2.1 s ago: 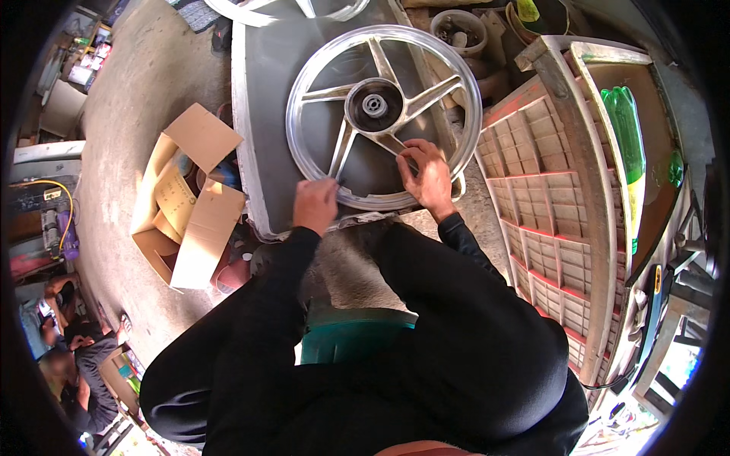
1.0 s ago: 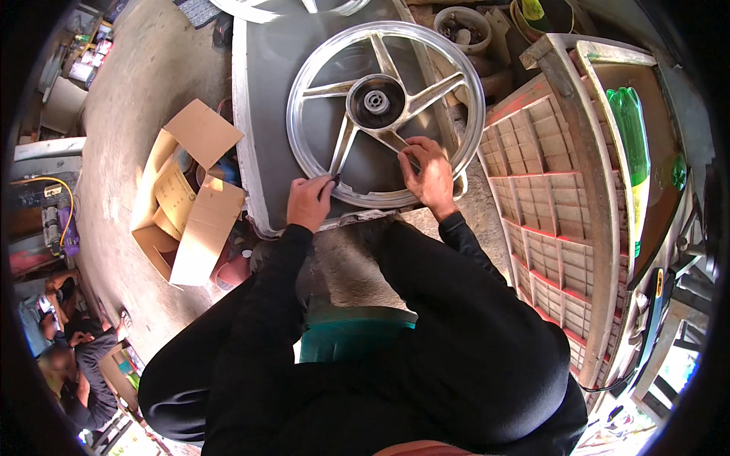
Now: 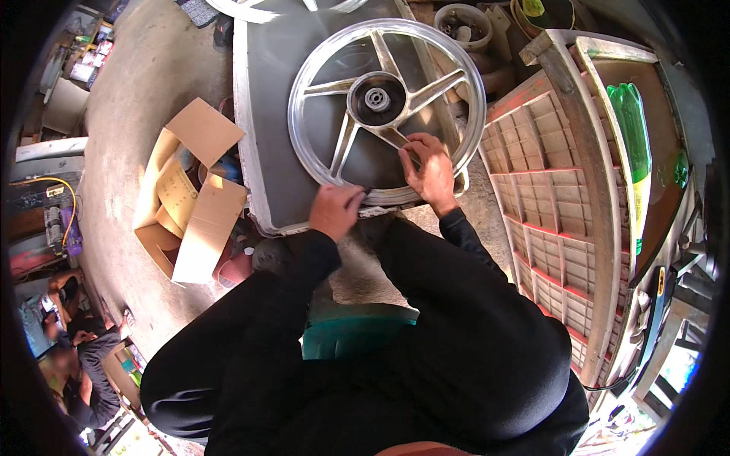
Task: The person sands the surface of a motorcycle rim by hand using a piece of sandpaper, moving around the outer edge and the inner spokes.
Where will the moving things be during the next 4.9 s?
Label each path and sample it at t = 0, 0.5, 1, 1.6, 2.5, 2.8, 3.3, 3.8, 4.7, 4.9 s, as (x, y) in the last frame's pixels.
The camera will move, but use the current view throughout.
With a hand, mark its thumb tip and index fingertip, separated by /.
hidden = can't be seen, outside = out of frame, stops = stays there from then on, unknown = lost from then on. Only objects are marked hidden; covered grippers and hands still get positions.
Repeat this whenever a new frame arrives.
dark piece of sandpaper: (363, 193) (340, 193) (328, 189) (333, 190) (338, 184) (359, 192) (334, 183) (327, 181) (327, 177) (361, 193)
left hand: (362, 195)/(360, 189) (341, 201)/(343, 192) (331, 195)/(329, 187) (331, 195)/(331, 190) (337, 182)/(334, 180) (359, 194)/(354, 189) (334, 187)/(330, 179) (334, 188)/(333, 183) (328, 181)/(325, 178) (353, 194)/(352, 187)
right hand: (405, 152)/(408, 149) (403, 151)/(406, 149) (402, 150)/(405, 148) (402, 150)/(406, 148) (403, 150)/(408, 140) (394, 147)/(410, 141) (371, 145)/(385, 158) (382, 152)/(389, 146) (402, 132)/(418, 113) (402, 134)/(421, 113)

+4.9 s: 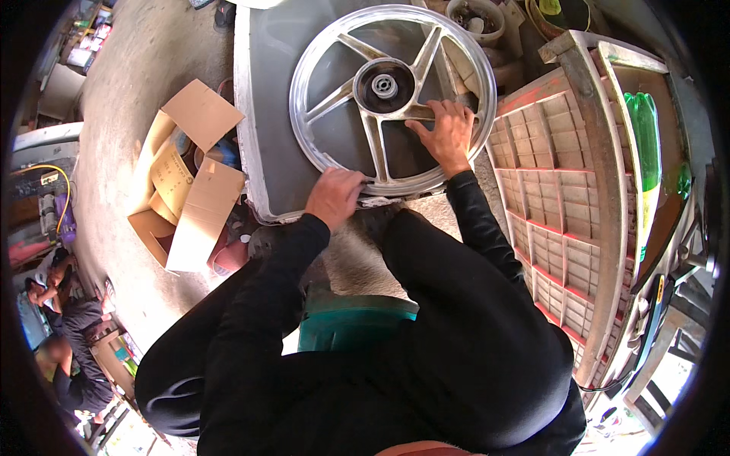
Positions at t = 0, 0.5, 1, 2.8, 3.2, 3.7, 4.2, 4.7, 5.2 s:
dark piece of sandpaper: (364, 181) (334, 163) (358, 179) (341, 177) (337, 172) (326, 171) (329, 171) hidden hidden
left hand: (355, 182)/(355, 175) (332, 169)/(330, 165) (355, 183)/(358, 176) (336, 184)/(341, 174) (338, 179)/(342, 170) (325, 178)/(332, 167) (322, 175)/(327, 163) (353, 177)/(303, 141) (334, 175)/(290, 131)
right hand: (409, 123)/(429, 104) (397, 135)/(431, 99) (396, 145)/(431, 103) (396, 139)/(429, 103) stops

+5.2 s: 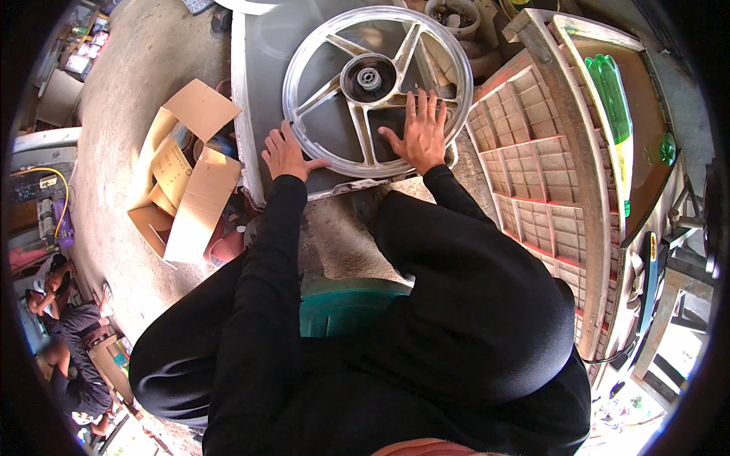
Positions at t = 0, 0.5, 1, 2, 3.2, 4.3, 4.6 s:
left hand: (327, 165)/(286, 124) (338, 167)/(305, 118) (355, 164)/(329, 121) (342, 177)/(349, 171) (343, 178)/(349, 171) (343, 170)/(350, 165) (341, 169)/(346, 163)

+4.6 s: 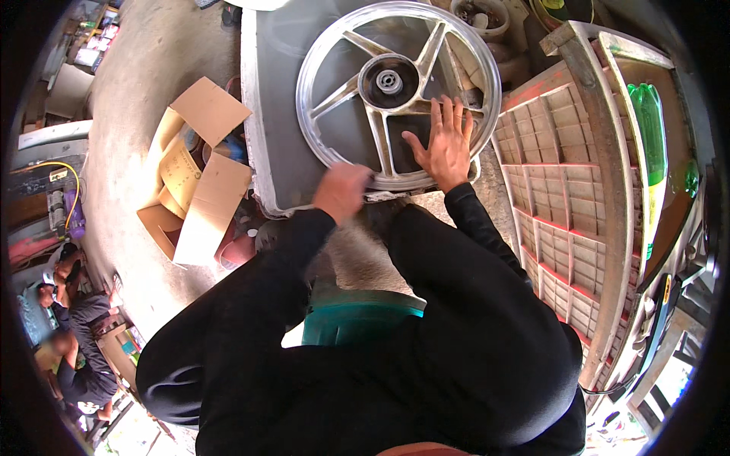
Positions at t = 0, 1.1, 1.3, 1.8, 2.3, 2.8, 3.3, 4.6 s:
dark piece of sandpaper: (370, 179) (350, 166) (378, 182) (334, 137) (381, 148) (381, 128) (380, 127) (392, 135)
left hand: (356, 176)/(362, 171) (348, 171)/(350, 164) (370, 179)/(369, 175) (348, 133)/(344, 134) (385, 141)/(374, 141) (374, 122)/(363, 121) (372, 120)/(363, 120) (386, 127)/(378, 129)

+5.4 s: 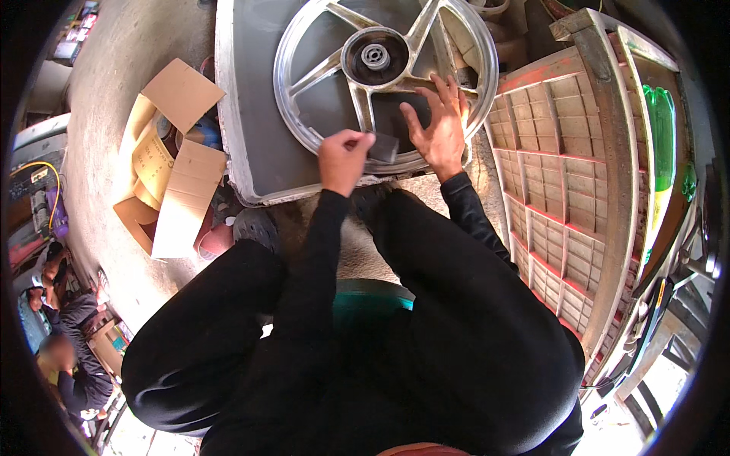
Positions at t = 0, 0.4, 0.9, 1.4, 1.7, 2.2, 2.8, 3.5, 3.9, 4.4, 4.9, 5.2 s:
dark piece of sandpaper: (382, 147) (280, 141) (270, 137) stops
left hand: (367, 135)/(363, 136) (268, 131)/(266, 127) (262, 134)/(255, 137) (267, 132)/(260, 135) stops
right hand: (406, 106)/(419, 90) (394, 109)/(399, 118) (366, 126)/(367, 143) (391, 110)/(395, 124) (356, 124)/(348, 140) (393, 118)/(400, 132) (391, 108)/(394, 118) (356, 95)/(348, 102) (380, 118)/(384, 130) (361, 113)/(377, 110) (362, 110)/(372, 125) (368, 107)/(394, 125)

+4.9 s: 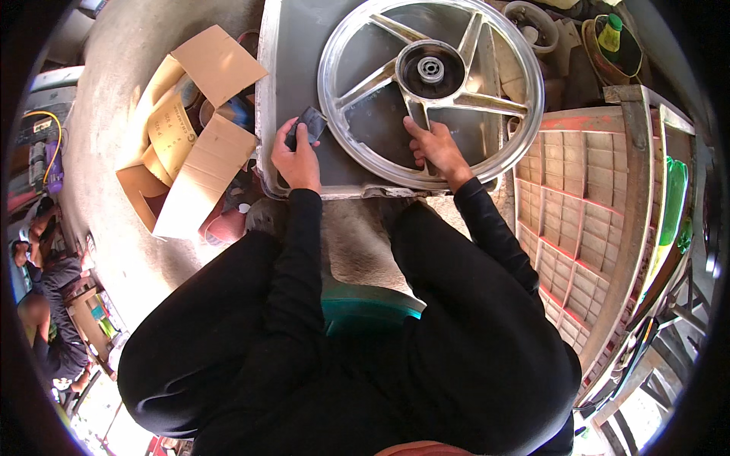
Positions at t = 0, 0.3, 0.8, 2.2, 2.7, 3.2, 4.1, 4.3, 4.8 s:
silver five-spoke motorcycle rim: (430, 75) (430, 70) (438, 58) (435, 72) (436, 71) (430, 59) (424, 77) stops
dark piece of sandpaper: (309, 127) (306, 127) (311, 127) (312, 124) (314, 123) (315, 124) (321, 124) (336, 132) (337, 132)
left hand: (301, 123)/(299, 118) (299, 123)/(297, 118) (302, 123)/(301, 118) (304, 120)/(302, 116) (306, 119)/(304, 114) (306, 121)/(304, 116) (326, 122)/(322, 112) (341, 130)/(339, 121) (341, 133)/(340, 128)
right hand: (405, 119)/(410, 135) (412, 117)/(431, 140) (433, 108)/(460, 119) (432, 121)/(454, 118) (394, 82)/(444, 35) (402, 70)/(429, 23) (427, 133)/(453, 101) (425, 130)/(447, 105) (425, 128)/(446, 104)

